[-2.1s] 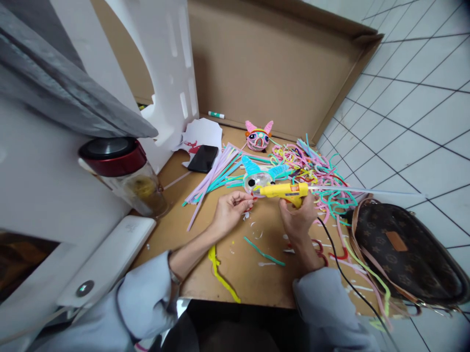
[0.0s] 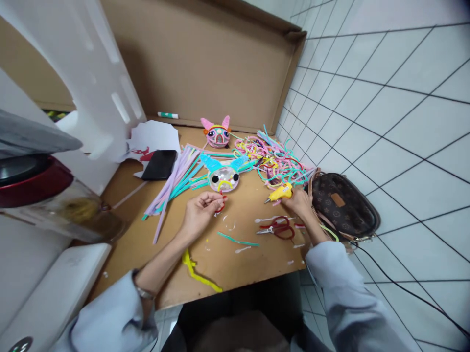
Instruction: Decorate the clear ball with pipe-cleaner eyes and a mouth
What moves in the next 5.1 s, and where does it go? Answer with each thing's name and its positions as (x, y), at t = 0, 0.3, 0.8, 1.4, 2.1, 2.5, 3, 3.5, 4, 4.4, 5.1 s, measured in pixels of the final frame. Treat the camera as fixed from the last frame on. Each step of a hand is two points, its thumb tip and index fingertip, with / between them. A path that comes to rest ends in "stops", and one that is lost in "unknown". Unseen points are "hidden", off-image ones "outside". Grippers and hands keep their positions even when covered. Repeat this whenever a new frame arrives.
red pipe-cleaner loop: (222, 198) (223, 198) (214, 190) (215, 192) (215, 191) (216, 191) (216, 190) (215, 191) stops
left hand: (228, 201)/(223, 200) (227, 200)/(223, 201) (216, 190)/(213, 192) (218, 192)/(214, 195) (215, 194)/(217, 194) (214, 192)/(213, 193) (217, 191)/(213, 197) stops
right hand: (282, 198)/(287, 196) (266, 194)/(264, 193) (212, 195)/(211, 187) (215, 195)/(217, 186) (213, 195)/(214, 197) (216, 191)/(217, 190) (218, 191)/(218, 190) (217, 193)/(217, 192) (216, 194)/(218, 196) (214, 194)/(219, 198) (216, 193)/(219, 192)

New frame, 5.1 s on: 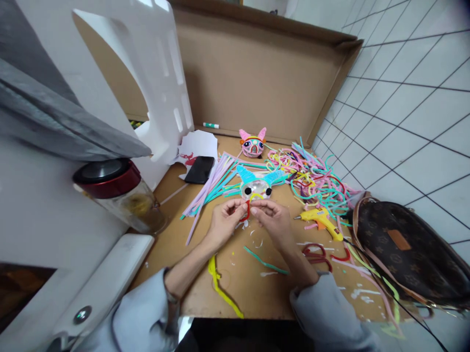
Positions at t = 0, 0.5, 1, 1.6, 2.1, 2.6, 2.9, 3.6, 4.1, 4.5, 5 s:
red pipe-cleaner loop: (248, 208) (245, 210) (245, 212) (253, 204) (253, 206) (252, 213) (253, 210) (254, 210) (252, 216) (253, 210) (262, 203)
left hand: (250, 205)/(248, 211) (251, 211)/(252, 214) (251, 211)/(252, 213) (245, 201)/(242, 209) (245, 202)/(245, 207) (248, 207)/(246, 219) (245, 204)/(246, 215) (248, 205)/(245, 211) (252, 212)/(251, 214) (253, 215)/(249, 215) (251, 206)/(244, 201)
right hand: (250, 208)/(252, 206) (254, 207)/(251, 207) (254, 209)/(256, 212) (264, 201)/(268, 208) (264, 201)/(268, 205) (262, 204)/(265, 208) (264, 203)/(267, 207) (264, 202)/(267, 206) (255, 209)/(256, 211) (261, 201)/(262, 205) (274, 201)/(275, 203)

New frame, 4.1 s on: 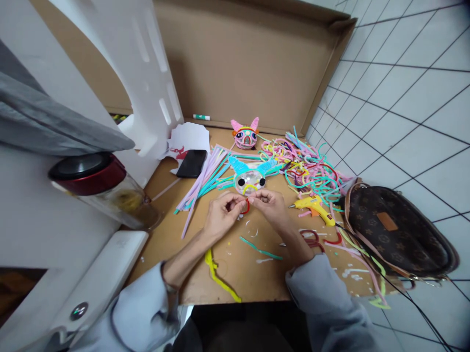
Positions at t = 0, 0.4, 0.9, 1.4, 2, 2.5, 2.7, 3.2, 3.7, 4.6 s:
red pipe-cleaner loop: (246, 206) (247, 201) (256, 193) (257, 175) (236, 177) (236, 182) (239, 180) (239, 182) (243, 181) (249, 182)
left hand: (246, 203)/(245, 205) (247, 206)/(243, 206) (245, 197)/(237, 192) (237, 180)/(233, 179) (246, 189)/(245, 190) unknown
right hand: (248, 199)/(250, 201) (254, 191)/(256, 195) (268, 191)/(269, 193) (268, 183)/(269, 185) (252, 190)/(253, 196) (244, 179)/(241, 178) (247, 177)/(246, 177) (249, 177)/(244, 177) (255, 180)/(248, 177) (254, 185)/(254, 181)

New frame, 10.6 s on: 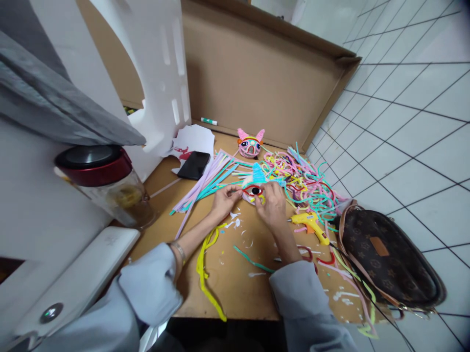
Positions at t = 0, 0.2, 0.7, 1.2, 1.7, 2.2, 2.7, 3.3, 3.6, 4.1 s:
left hand: (243, 192)/(241, 193) (243, 192)/(242, 191) (244, 193)/(244, 192) (243, 193)/(246, 193) (244, 194)/(245, 190) (247, 190)/(244, 192) (251, 190)/(248, 181) (244, 195)/(240, 189) stops

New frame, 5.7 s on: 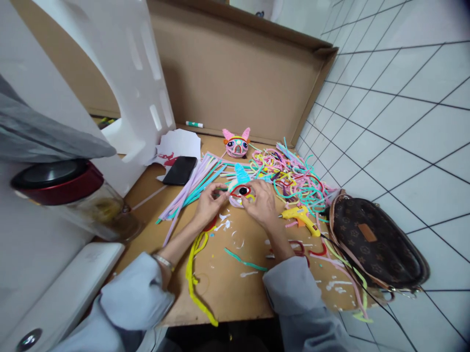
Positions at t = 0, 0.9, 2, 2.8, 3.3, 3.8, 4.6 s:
left hand: (231, 195)/(227, 189) (230, 196)/(235, 195) (230, 197)/(236, 196) (231, 195)/(234, 194) (231, 193)/(229, 192) (229, 195)/(232, 197) (225, 199)/(232, 197)

